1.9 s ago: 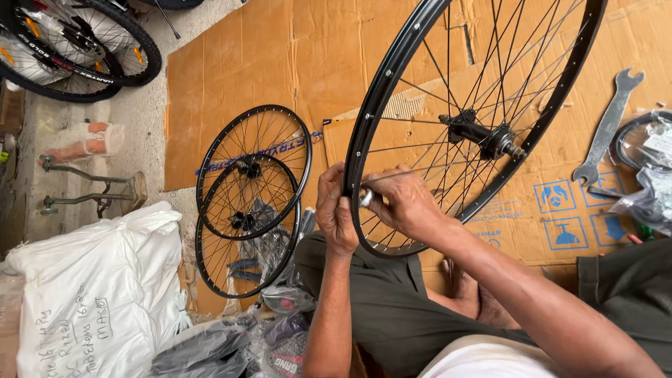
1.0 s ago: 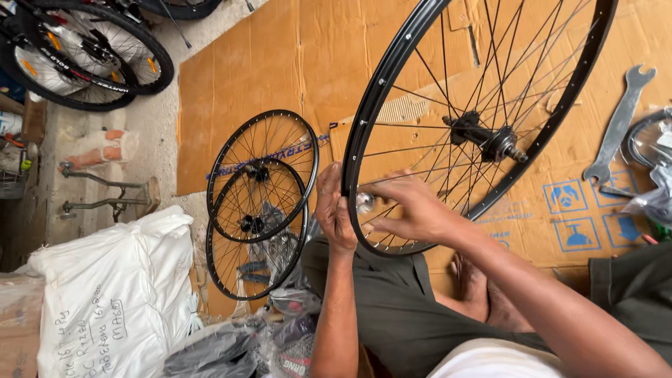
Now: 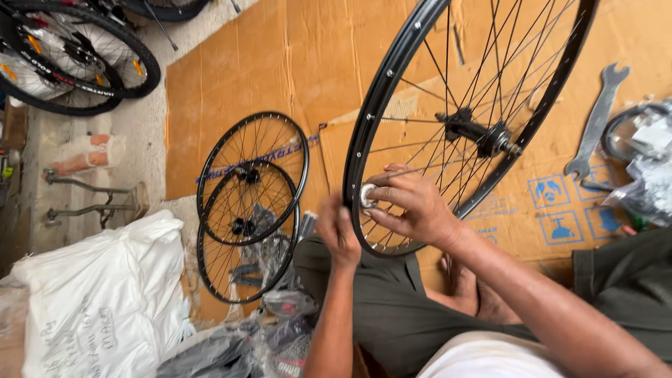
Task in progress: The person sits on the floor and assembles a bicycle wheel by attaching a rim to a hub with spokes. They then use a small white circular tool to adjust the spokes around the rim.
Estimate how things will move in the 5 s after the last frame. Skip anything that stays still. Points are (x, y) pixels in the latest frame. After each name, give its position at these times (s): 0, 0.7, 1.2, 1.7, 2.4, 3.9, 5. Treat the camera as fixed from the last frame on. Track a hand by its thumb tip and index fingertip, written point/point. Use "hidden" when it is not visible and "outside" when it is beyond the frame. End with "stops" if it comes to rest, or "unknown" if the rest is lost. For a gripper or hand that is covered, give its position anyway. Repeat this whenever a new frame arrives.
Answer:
black spoked bicycle wheel: (472, 122) (468, 129) (464, 133) (467, 132) (470, 127) (480, 133) (483, 142)
small round silver spoke key: (369, 195) (380, 211) (370, 214) (371, 216) (373, 213) (376, 233) (371, 238)
left hand: (342, 209)/(350, 203) (350, 209)/(360, 193) (344, 208)/(355, 189) (347, 209)/(358, 190) (351, 207)/(360, 186) (355, 217)/(366, 193) (353, 226)/(334, 179)
right hand: (371, 214)/(371, 196) (386, 228)/(381, 200) (380, 241)/(381, 212) (378, 219)/(373, 200) (377, 221)/(380, 200) (383, 243)/(373, 213) (381, 242)/(363, 210)

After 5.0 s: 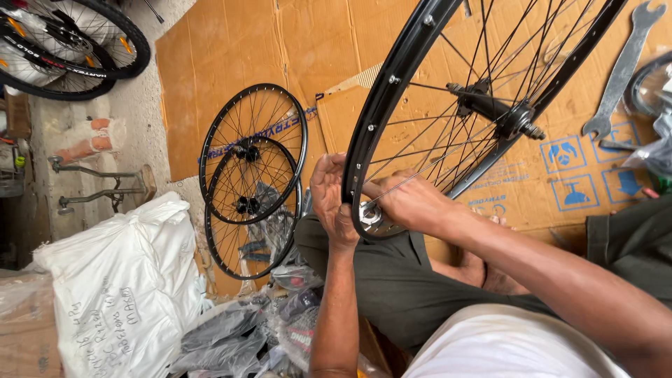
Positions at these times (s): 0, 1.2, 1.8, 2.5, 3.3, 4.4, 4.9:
black spoked bicycle wheel: (488, 103) (494, 103) (489, 106) (493, 96) (485, 88) (488, 95) (495, 85)
small round silver spoke key: (370, 212) (372, 213) (370, 215) (395, 218) (400, 217) (405, 186) (434, 200)
left hand: (348, 204)/(326, 154) (349, 210)/(322, 153) (351, 212)/(326, 157) (364, 196)/(376, 171) (364, 187)/(379, 167) (380, 183)/(400, 170) (407, 206)/(425, 195)
right hand: (380, 215)/(360, 183) (375, 216)/(372, 198) (382, 236)/(371, 208) (403, 233)/(394, 208) (407, 224)/(396, 197) (410, 214)/(402, 174) (585, 123)/(613, 97)

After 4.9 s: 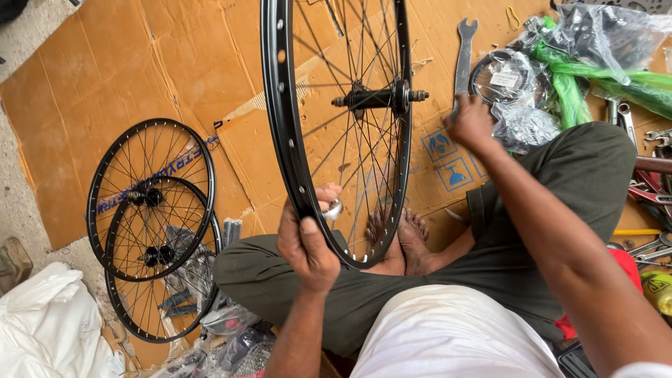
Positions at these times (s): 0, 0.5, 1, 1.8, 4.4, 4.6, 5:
black spoked bicycle wheel: (357, 99) (360, 108) (364, 110) (333, 130) (323, 68) (318, 67) (285, 164)
small round silver spoke key: (332, 209) (355, 234) (353, 250) (327, 216) (229, 22) (219, 17) (259, 249)
large flat double-ended wrench: (463, 69) (455, 77) (529, 18) (437, 104) stops
left hand: (307, 221)/(324, 206) (338, 249)/(349, 229) (334, 270)/(347, 246) (309, 218)/(323, 206) outside outside/(214, 11) (234, 247)/(256, 236)
right hand: (445, 119)/(458, 97) (439, 121)/(464, 88) (518, 33)/(519, 26) (487, 61)/(475, 61) (389, 148)/(378, 155) (399, 141)/(394, 147) (298, 229)/(289, 212)

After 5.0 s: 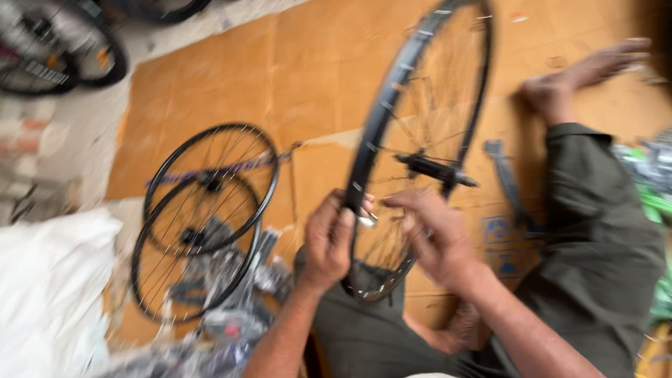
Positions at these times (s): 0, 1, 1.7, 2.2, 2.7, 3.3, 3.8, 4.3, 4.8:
black spoked bicycle wheel: (422, 158) (439, 169) (436, 166) (437, 167) (433, 168) (439, 170) stops
small round silver spoke key: (366, 218) (346, 253) (349, 251) (359, 241) (339, 239) stops
left hand: (350, 207)/(365, 208) (322, 258)/(316, 219) (326, 259)/(320, 228) (336, 240)/(340, 223) (313, 238)/(319, 213) (315, 242)/(303, 204) (318, 239)/(308, 200) stops
right hand: (406, 215)/(399, 201) (355, 278)/(353, 249) (355, 276)/(356, 246) (358, 255)/(359, 228) (348, 263)/(338, 226) (342, 254)/(335, 231) (350, 265)/(343, 236) (345, 248)/(336, 224) (344, 264)/(339, 234)

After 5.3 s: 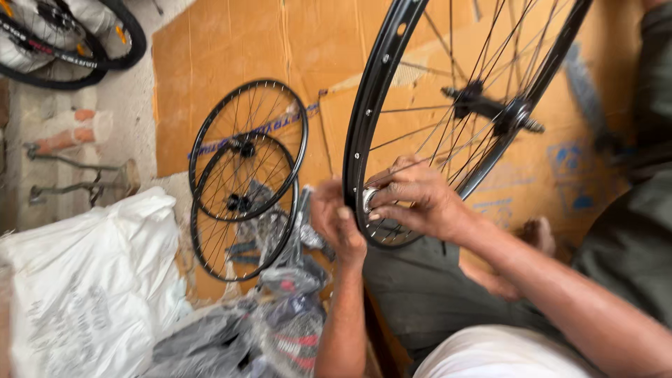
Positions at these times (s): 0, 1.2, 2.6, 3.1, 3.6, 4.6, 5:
black spoked bicycle wheel: (478, 105) (469, 107) (466, 110) (473, 108) (479, 109) (480, 117) (480, 120)
small round silver spoke key: (370, 200) (370, 206) (385, 190) (389, 211) (366, 213) (358, 214) (356, 217)
left hand: (343, 213)/(339, 186) (340, 209)/(354, 181) (352, 215)/(364, 210) (352, 218)/(358, 191) (343, 218)/(328, 173) (335, 219)/(317, 169) (336, 220)/(318, 170)
right hand: (375, 218)/(375, 202) (377, 220)/(374, 194) (385, 210)/(381, 185) (393, 224)/(393, 202) (372, 219)/(355, 196) (365, 223)/(357, 198) (365, 230)/(357, 206)

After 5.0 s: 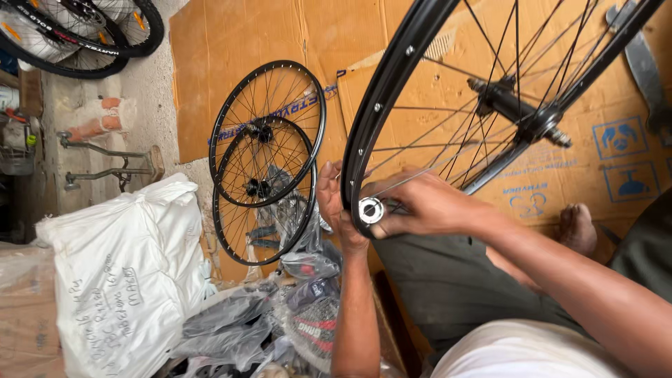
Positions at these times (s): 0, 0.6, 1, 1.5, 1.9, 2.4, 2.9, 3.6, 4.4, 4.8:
black spoked bicycle wheel: (504, 105) (506, 104) (513, 103) (510, 95) (509, 94) (504, 85) (504, 91) (504, 90) (500, 79) (501, 83)
small round silver spoke key: (370, 210) (373, 209) (385, 202) (412, 188) (398, 212) (396, 211) (397, 204) (390, 200) stops
left hand: (348, 215)/(330, 161) (350, 213)/(332, 161) (358, 212)/(339, 157) (359, 202)/(361, 162) (366, 196)/(376, 168) (365, 197)/(381, 168) (367, 202)/(380, 169) (359, 200)/(374, 171) (362, 199)/(375, 168) (362, 204)/(376, 167)
right hand: (379, 224)/(370, 199) (384, 212)/(379, 184) (386, 219)/(385, 193) (401, 212)/(407, 190) (405, 223)/(394, 201) (407, 222)/(402, 201) (412, 227)/(404, 195) (403, 229)/(399, 194) (401, 211)/(399, 186) (399, 206)/(394, 181)

